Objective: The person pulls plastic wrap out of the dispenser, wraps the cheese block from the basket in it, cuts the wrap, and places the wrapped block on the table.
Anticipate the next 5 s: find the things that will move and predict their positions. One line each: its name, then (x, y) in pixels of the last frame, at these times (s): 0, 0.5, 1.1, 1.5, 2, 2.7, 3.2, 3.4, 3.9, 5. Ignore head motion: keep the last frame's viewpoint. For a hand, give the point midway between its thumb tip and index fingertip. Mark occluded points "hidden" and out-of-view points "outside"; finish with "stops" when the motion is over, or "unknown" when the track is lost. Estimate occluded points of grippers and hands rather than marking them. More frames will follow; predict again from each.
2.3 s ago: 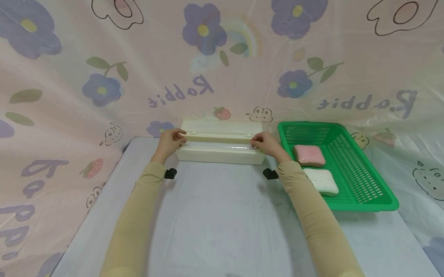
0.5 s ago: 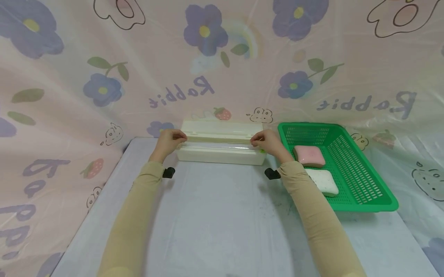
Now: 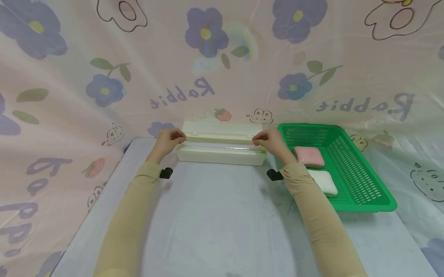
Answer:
clear plastic wrap sheet: (220, 145) (220, 143) (220, 140) (220, 138) (219, 136) (218, 132) (218, 133) (217, 133) (218, 144) (216, 189)
left hand: (186, 138) (184, 136) (182, 132) (179, 128) (175, 126) (169, 118) (162, 117) (161, 119) (158, 136) (161, 220)
right hand: (256, 141) (258, 138) (260, 135) (261, 131) (263, 127) (267, 122) (270, 123) (273, 125) (276, 146) (264, 230)

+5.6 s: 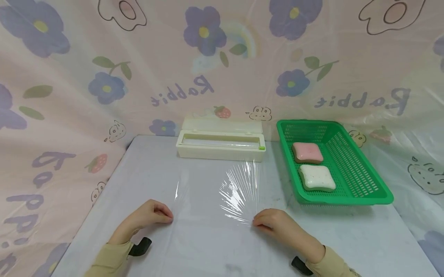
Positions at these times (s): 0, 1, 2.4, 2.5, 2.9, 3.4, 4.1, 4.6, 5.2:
white cheese block: (318, 178) (318, 178) (318, 178) (318, 178) (318, 178) (318, 178) (312, 171) (312, 165) (306, 147)
left hand: (172, 221) (175, 215) stops
right hand: (258, 228) (262, 238) (333, 148) (335, 148) (339, 154) (332, 162) (326, 166) (328, 160) (328, 142)

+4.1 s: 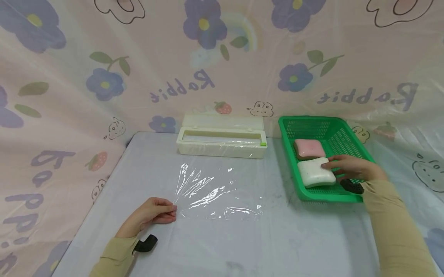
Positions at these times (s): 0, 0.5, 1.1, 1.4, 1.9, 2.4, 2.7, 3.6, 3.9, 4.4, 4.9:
white cheese block: (316, 172) (317, 166) (312, 147) (294, 142) (254, 151) (226, 169) (221, 177) (220, 183) stops
right hand: (329, 163) (331, 157) (331, 139) (312, 135) (269, 143) (239, 161) (233, 170) (231, 177) (231, 179) (232, 180) (238, 182)

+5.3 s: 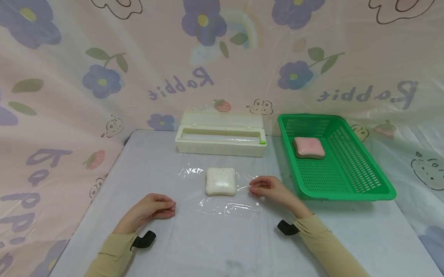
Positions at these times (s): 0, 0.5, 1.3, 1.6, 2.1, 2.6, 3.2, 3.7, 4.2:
clear plastic wrap sheet: (219, 183) (219, 182) (219, 181) (219, 179) (219, 175) stops
left hand: (175, 206) (174, 202) (176, 203) (176, 203) (178, 189) (180, 178) (183, 184) (182, 186) (175, 184)
right hand: (253, 190) (260, 215) (262, 211) (262, 203) (261, 188) (257, 180) (254, 184) (258, 184) (259, 180)

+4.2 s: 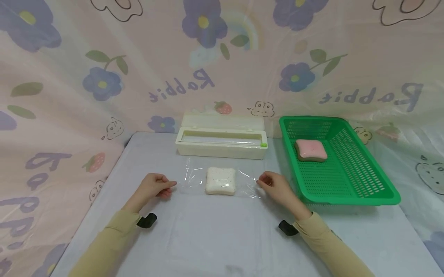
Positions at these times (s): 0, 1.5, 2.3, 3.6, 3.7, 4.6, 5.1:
white cheese block: (221, 181) (221, 177) (223, 160) stops
clear plastic wrap sheet: (220, 176) (221, 170) (223, 157) stops
left hand: (175, 187) (214, 180) (214, 153) (209, 156) (206, 157) (195, 154) (195, 157)
right hand: (260, 183) (230, 178) (235, 157) (243, 155) (246, 157) (254, 157) (255, 160)

